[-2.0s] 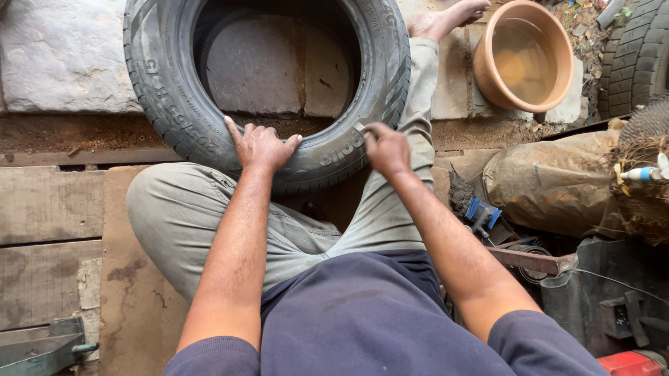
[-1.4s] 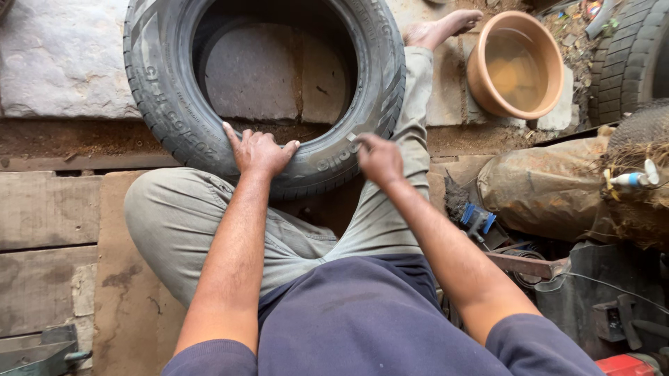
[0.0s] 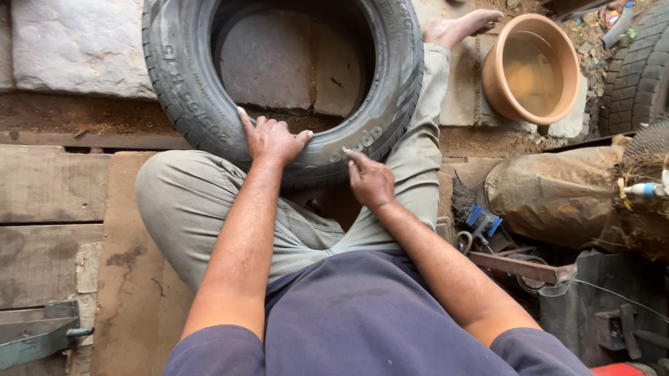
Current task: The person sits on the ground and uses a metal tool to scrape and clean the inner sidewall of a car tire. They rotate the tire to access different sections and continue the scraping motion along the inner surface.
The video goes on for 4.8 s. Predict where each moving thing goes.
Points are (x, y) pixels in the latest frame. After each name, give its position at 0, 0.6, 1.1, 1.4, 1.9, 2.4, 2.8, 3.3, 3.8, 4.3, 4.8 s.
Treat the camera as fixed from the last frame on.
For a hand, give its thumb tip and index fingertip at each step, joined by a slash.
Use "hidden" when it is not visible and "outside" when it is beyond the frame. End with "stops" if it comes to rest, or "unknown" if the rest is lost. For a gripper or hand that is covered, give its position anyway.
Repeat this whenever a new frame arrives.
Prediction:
bent metal scraping tool: (346, 151) (337, 156) (334, 155) (339, 150) (336, 151) (356, 158) (352, 156) (363, 140) (312, 116) (297, 88) (312, 96)
dark dirty rag: (463, 198) (463, 198) (463, 198) (463, 198) (463, 198) (463, 198) (463, 198) (463, 198) (463, 198) (463, 194) (506, 162)
left hand: (311, 133)/(278, 132) (309, 132)/(278, 135) (310, 132)/(279, 134) (311, 133)/(279, 133) (310, 134)/(277, 133) (307, 128)/(272, 129) (306, 128)/(274, 129) (318, 126)/(301, 127) (326, 112)/(332, 124) (306, 84)/(314, 100) (319, 97)/(323, 109)
right hand: (351, 162)/(348, 150) (342, 166)/(337, 153) (338, 165)/(335, 153) (340, 156)/(344, 154) (339, 157)/(342, 156) (363, 165)/(363, 157) (359, 158)/(358, 162) (371, 147)/(367, 144) (417, 139)/(416, 133) (460, 211)/(462, 205) (537, 159)/(540, 160)

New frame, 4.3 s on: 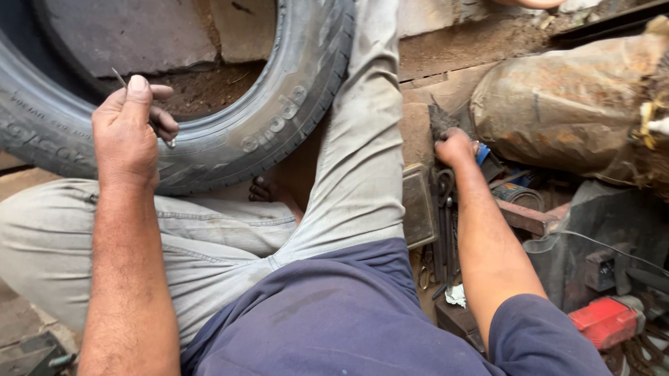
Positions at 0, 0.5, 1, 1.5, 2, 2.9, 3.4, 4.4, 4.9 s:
bent metal scraping tool: (125, 87) (158, 91) (132, 121) (133, 132) (134, 134) (142, 133) (145, 130) (150, 135) (163, 136)
dark dirty rag: (442, 122) (488, 113) (481, 206) (182, 262) (192, 218) (239, 205) (213, 244) (332, 147) (412, 218)
left hand: (137, 75)/(168, 93) (168, 92)/(189, 104) (148, 122)/(160, 132) (146, 137)/(152, 140) (144, 138)/(153, 143) (150, 140)/(159, 146) (150, 138)/(158, 143) (158, 143)/(163, 148) (167, 146)/(179, 149)
right hand: (439, 144)/(442, 134) (534, 100)/(539, 100) (668, 120)/outside (216, 202)/(217, 191) (239, 201)/(209, 195) (280, 148)/(249, 150) (254, 207)/(222, 203) (356, 96)/(343, 85) (408, 136)/(419, 115)

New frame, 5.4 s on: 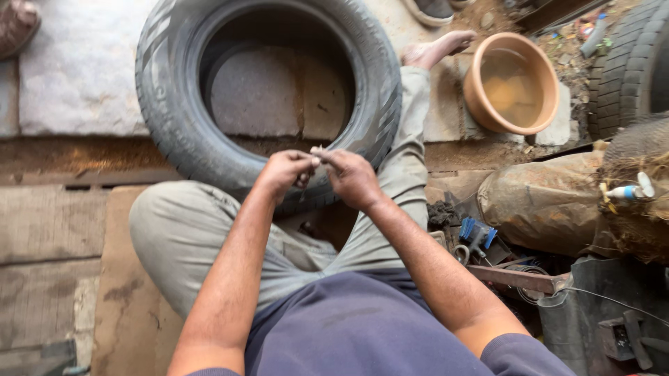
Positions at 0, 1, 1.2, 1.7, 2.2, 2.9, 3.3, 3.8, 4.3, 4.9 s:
bent metal scraping tool: (315, 157) (382, 152) (381, 151) (382, 151) (380, 148) stops
left hand: (316, 161)/(316, 163) (293, 163)/(283, 159) (294, 162)/(284, 161) (293, 160)/(284, 159) stops
right hand: (328, 169)/(315, 150) (368, 151)/(362, 150) (367, 151)/(360, 151) (369, 153)/(363, 153) (367, 150)/(360, 154) (366, 149)/(360, 152) (363, 149)/(358, 153) (367, 151)/(362, 154) (369, 153)/(365, 155) (366, 150)/(360, 150)

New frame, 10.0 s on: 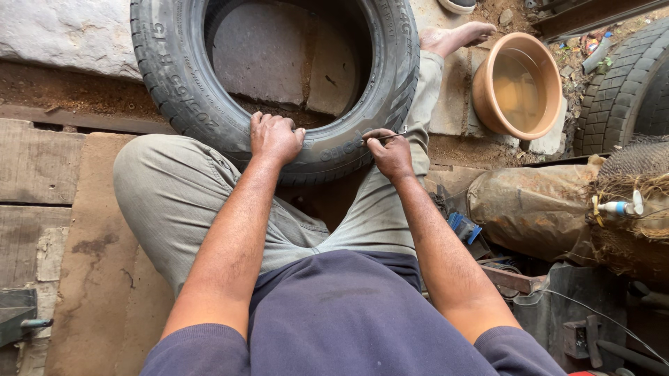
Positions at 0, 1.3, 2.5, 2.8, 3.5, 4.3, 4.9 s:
bent metal scraping tool: (386, 137) (388, 138) (383, 156) (381, 157) (383, 158) (381, 158) (373, 162)
right hand: (370, 140)/(365, 138) (371, 140)/(364, 139) (370, 149)/(367, 149) (368, 150)/(367, 149) (369, 150)/(367, 149) (367, 152)/(366, 149) (359, 155)/(359, 153)

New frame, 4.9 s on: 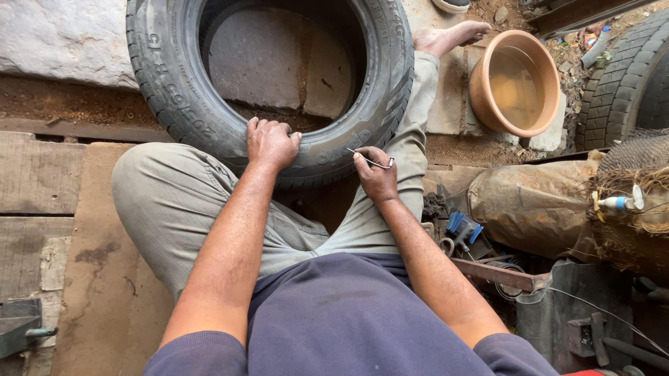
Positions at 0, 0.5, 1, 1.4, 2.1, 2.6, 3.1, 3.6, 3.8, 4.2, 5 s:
bent metal scraping tool: (371, 161) (370, 163) (367, 166) (367, 166) (364, 164) (365, 164) (366, 166) (364, 165) (364, 164) (365, 165) (346, 167)
right hand: (357, 155)/(356, 152) (355, 154)/(356, 151) (354, 158)/(355, 155) (354, 158)/(355, 156) (354, 158)/(354, 155) (354, 157)/(354, 153) (354, 159)/(355, 156) (352, 159)/(353, 156) (351, 158)/(352, 155) (353, 157)/(354, 156) (332, 162)/(334, 162)

